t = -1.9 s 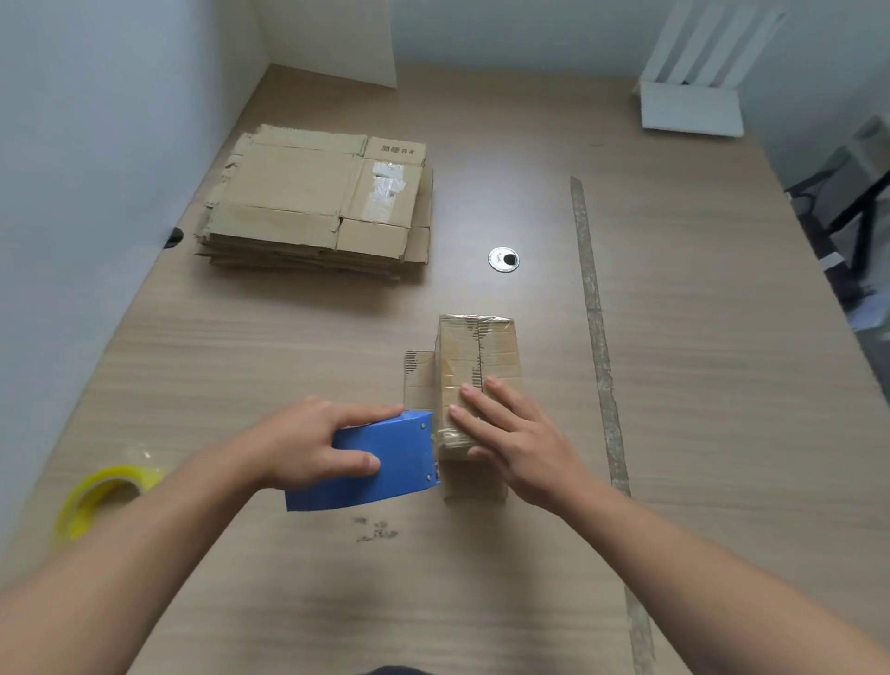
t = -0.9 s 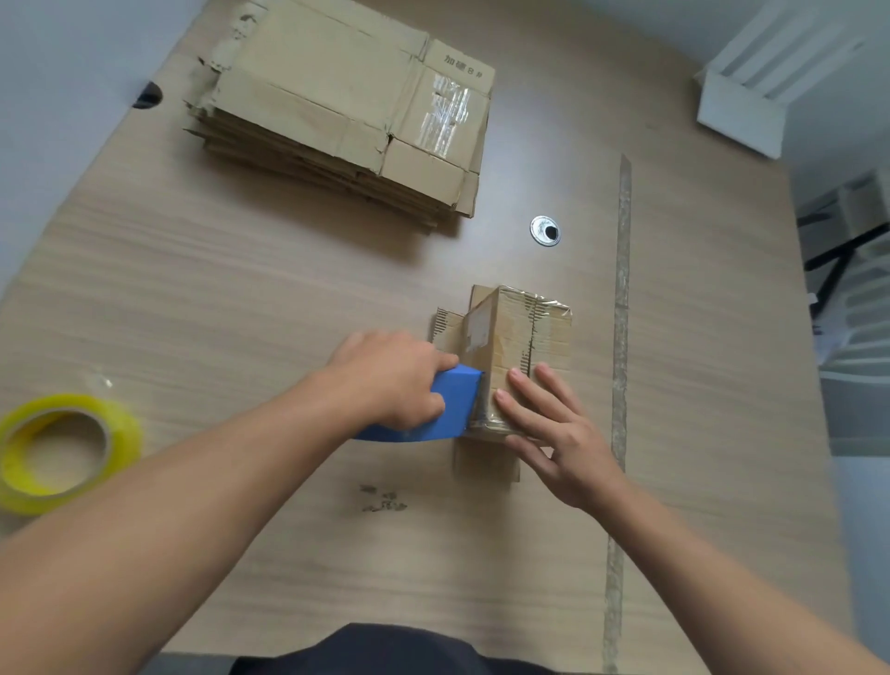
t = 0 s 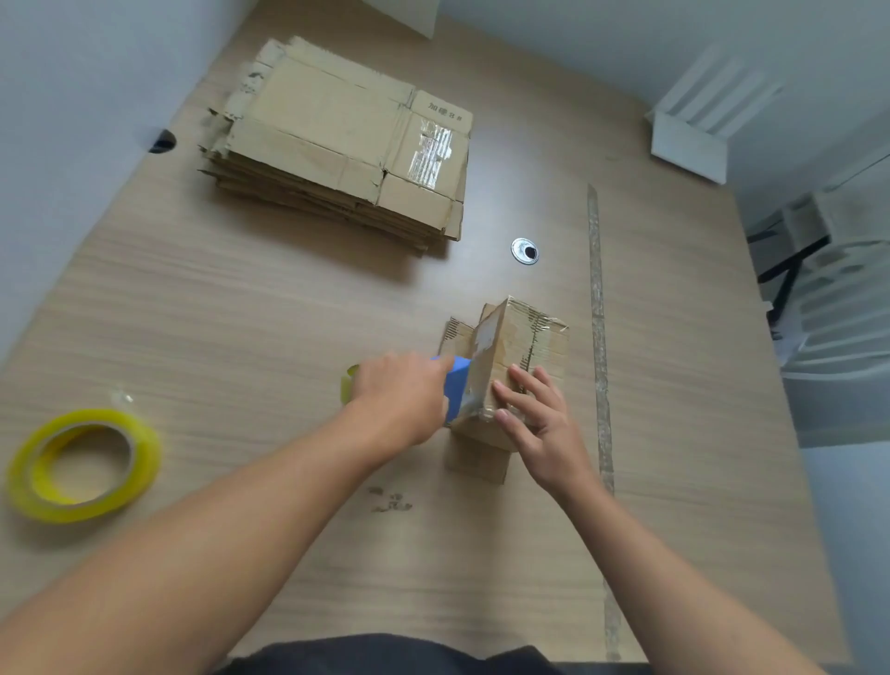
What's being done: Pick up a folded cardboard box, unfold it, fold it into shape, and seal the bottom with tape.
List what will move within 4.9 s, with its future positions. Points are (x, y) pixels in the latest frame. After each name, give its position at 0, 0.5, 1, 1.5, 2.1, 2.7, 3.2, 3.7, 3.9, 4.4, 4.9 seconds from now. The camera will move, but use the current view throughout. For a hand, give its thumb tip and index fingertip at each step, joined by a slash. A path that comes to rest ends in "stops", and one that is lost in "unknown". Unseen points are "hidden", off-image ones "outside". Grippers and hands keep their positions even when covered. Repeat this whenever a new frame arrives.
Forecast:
small cardboard box with torn white labels: (509, 376) (503, 391) (498, 406) (510, 426) (502, 431) (499, 426) stops
blue tape dispenser: (414, 390) (323, 378) (323, 393) stops
left hand: (433, 386)/(442, 362) (339, 399)/(343, 336) (469, 416)/(451, 382) (468, 408)/(453, 384) (464, 431)/(429, 386) (444, 417)/(442, 379) (509, 427)/(441, 396) (476, 405)/(441, 408) (459, 401)/(439, 395) (461, 399)/(436, 355) (460, 399)/(451, 389)
right hand: (497, 414)/(494, 381) (514, 402)/(515, 367) (531, 378)/(541, 338) (547, 404)/(557, 368) (537, 421)/(554, 378) (541, 468)/(549, 413) (520, 416)/(546, 395) (537, 413)/(541, 394) (547, 405)/(567, 371) (552, 402)/(549, 386) (557, 401)/(543, 394)

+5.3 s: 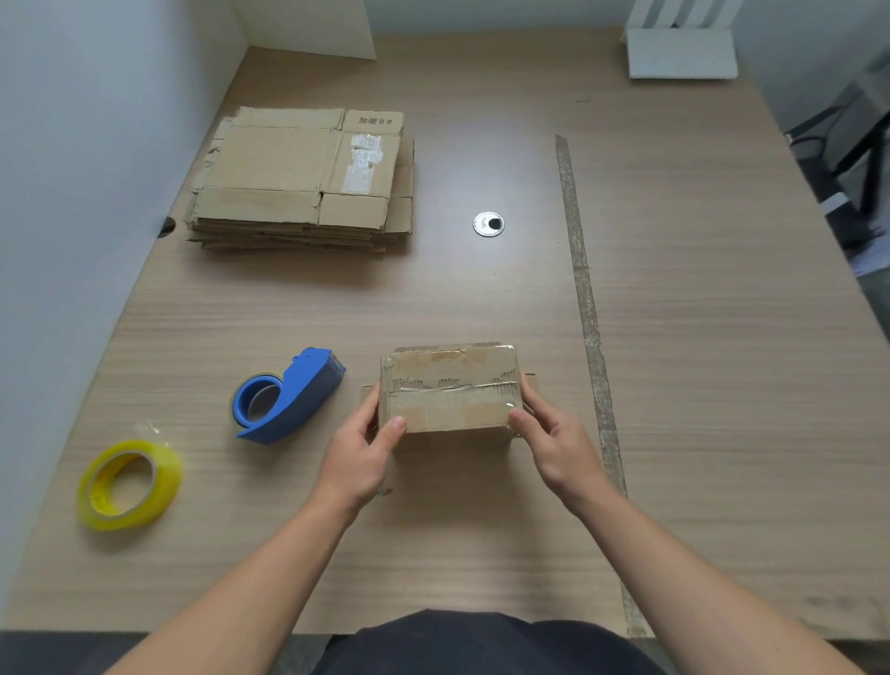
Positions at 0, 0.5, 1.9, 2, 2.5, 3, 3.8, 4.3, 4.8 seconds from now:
small cardboard box with torn white labels: (451, 388) (449, 387) (472, 347) (472, 346) (464, 384) (448, 373) (458, 372) (462, 364) (468, 322)
left hand: (399, 421)/(386, 379) (400, 430)/(381, 384) (408, 362)/(396, 346) (404, 359)/(392, 342) (452, 379)/(412, 364) (390, 399)/(397, 381) (392, 377)/(409, 378) (398, 377)/(400, 352) (421, 334)/(414, 324)
right hand: (510, 412)/(511, 375) (507, 392)/(502, 371) (543, 342)/(543, 325) (542, 344)/(540, 327) (478, 367)/(515, 355) (515, 364)/(505, 358) (518, 365)/(519, 343) (531, 347)/(518, 328) (530, 353)/(535, 325)

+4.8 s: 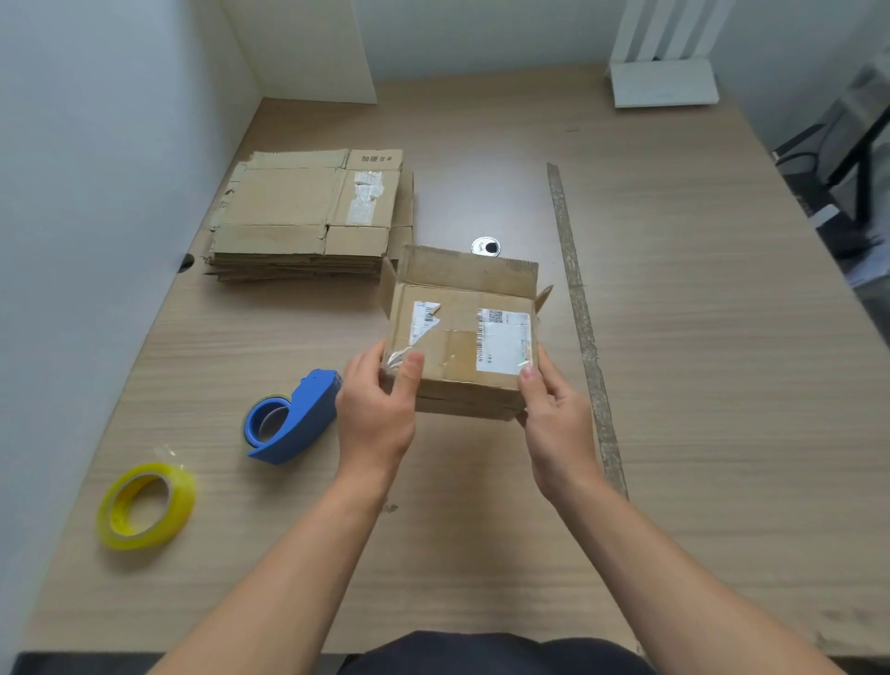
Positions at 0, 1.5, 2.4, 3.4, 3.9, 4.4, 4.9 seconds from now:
small cardboard box with torn white labels: (462, 338) (459, 334) (465, 408) (450, 402) (449, 404) (445, 389) (464, 388)
left hand: (416, 351)/(411, 342) (403, 388)/(388, 337) (424, 427)/(396, 369) (410, 434)/(405, 400) (402, 454)/(365, 390) (409, 430)/(408, 418) (415, 406)/(412, 384)
right hand: (522, 366)/(527, 340) (532, 334)/(532, 302) (537, 370)/(540, 340) (514, 380)/(508, 366) (541, 420)/(536, 388) (487, 436)/(506, 365) (509, 415)/(536, 362)

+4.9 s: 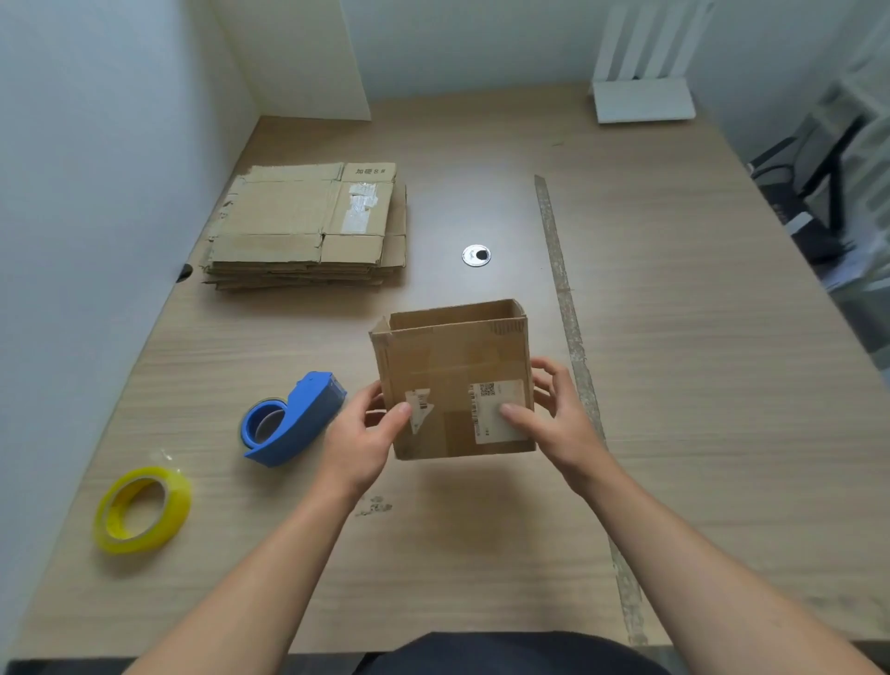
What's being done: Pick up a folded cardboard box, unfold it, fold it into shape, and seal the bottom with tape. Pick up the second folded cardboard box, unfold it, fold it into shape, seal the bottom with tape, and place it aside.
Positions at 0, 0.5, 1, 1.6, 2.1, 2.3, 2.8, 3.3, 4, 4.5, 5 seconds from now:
small cardboard box with torn white labels: (455, 383) (479, 369) (640, 321) (771, 178) (749, 157) (739, 164) stops
left hand: (407, 402)/(405, 381) (420, 401)/(415, 364) (515, 337)/(516, 308) (685, 203)/(680, 184) (685, 182)/(679, 168) (680, 185)/(675, 173) (687, 186)/(678, 175) (675, 185)/(667, 170) (493, 286)/(476, 262) (294, 309)/(277, 296) (234, 248)/(229, 246)
right hand: (498, 407)/(523, 358) (508, 390)/(545, 348) (668, 344)/(728, 315) (796, 194)/(846, 169) (766, 172)/(804, 148) (757, 184)/(785, 160) (757, 180)/(780, 163) (786, 203)/(791, 205) (562, 274)/(573, 260) (413, 276)/(427, 266) (353, 236)/(370, 235)

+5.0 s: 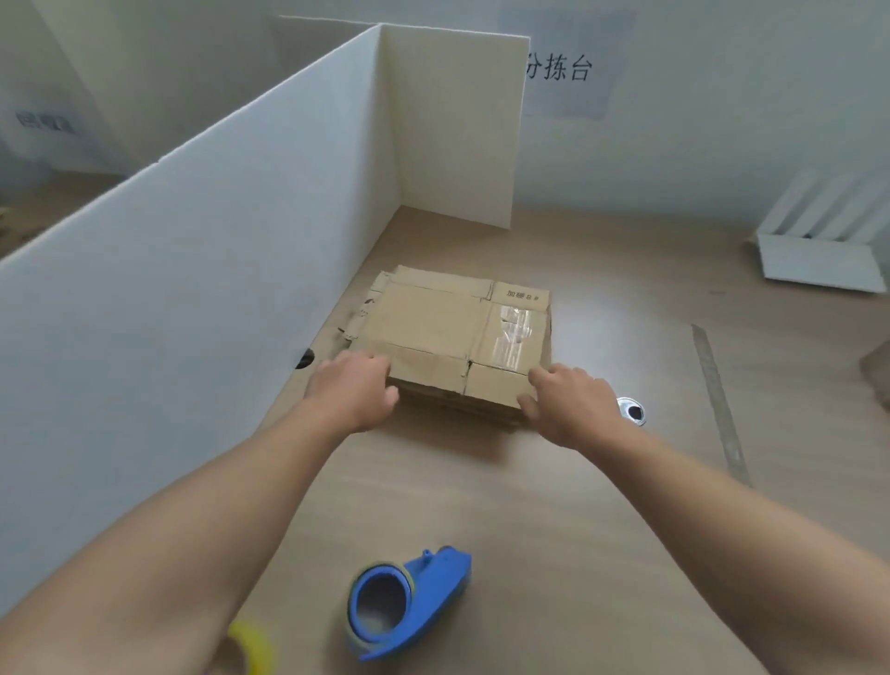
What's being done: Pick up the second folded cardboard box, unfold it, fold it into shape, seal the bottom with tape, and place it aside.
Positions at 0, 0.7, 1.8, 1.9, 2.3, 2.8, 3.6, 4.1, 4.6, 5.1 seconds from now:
larger cardboard box with handwritten label: (448, 334) (464, 365) (621, 585) (630, 613) (605, 602) (603, 598) (590, 593) (581, 598) (601, 618) (619, 609)
left hand: (392, 378)/(382, 369) (400, 344)/(367, 328) outside/(548, 640) outside/(568, 662) outside/(557, 627) (530, 621)/(558, 632) outside/(570, 611) outside outside/(559, 601) outside/(588, 607)
right hand: (524, 389)/(538, 387) (530, 356)/(549, 352) outside outside outside outside/(792, 661) outside/(828, 653) outside/(833, 633) outside/(805, 646) outside/(825, 641)

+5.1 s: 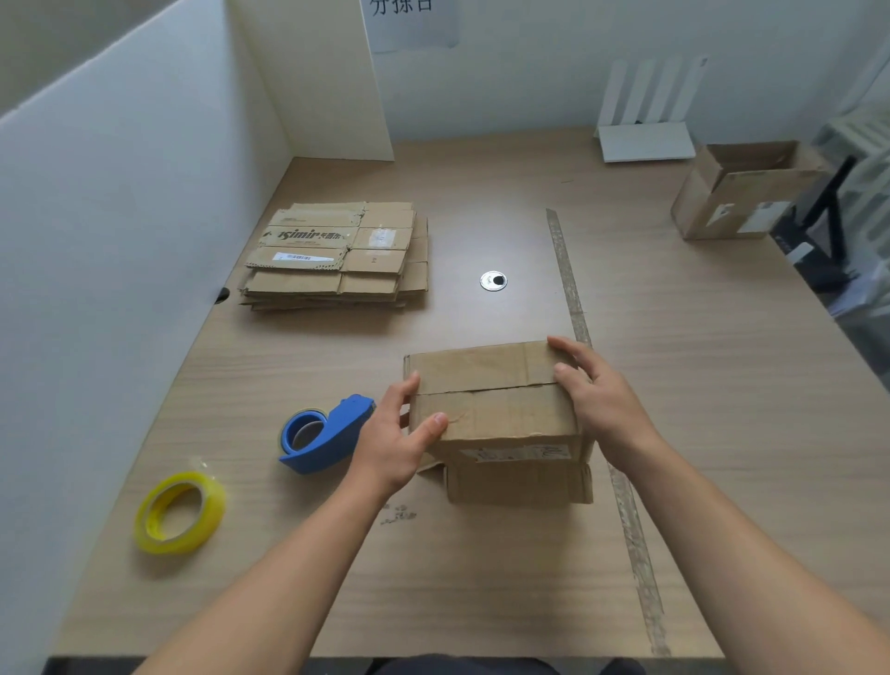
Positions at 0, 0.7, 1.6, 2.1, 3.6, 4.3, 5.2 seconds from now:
blue tape dispenser: (327, 436) (327, 436) (327, 436) (291, 424) (359, 415) (413, 426) (412, 430)
larger cardboard box with handwritten label: (498, 420) (451, 468) (454, 458) (434, 461) (450, 463) (453, 465) (460, 469)
left hand: (443, 416)/(419, 372) (402, 461)/(379, 416) (389, 451)/(382, 411) (344, 431)/(336, 397) (361, 450)/(380, 406) (404, 453)/(431, 401) (410, 448)/(437, 396)
right hand: (554, 364)/(543, 337) (512, 433)/(501, 405) (414, 467)/(429, 427) (415, 457)/(425, 422) (437, 425)/(436, 385) (493, 408)/(489, 417) (549, 424)/(554, 436)

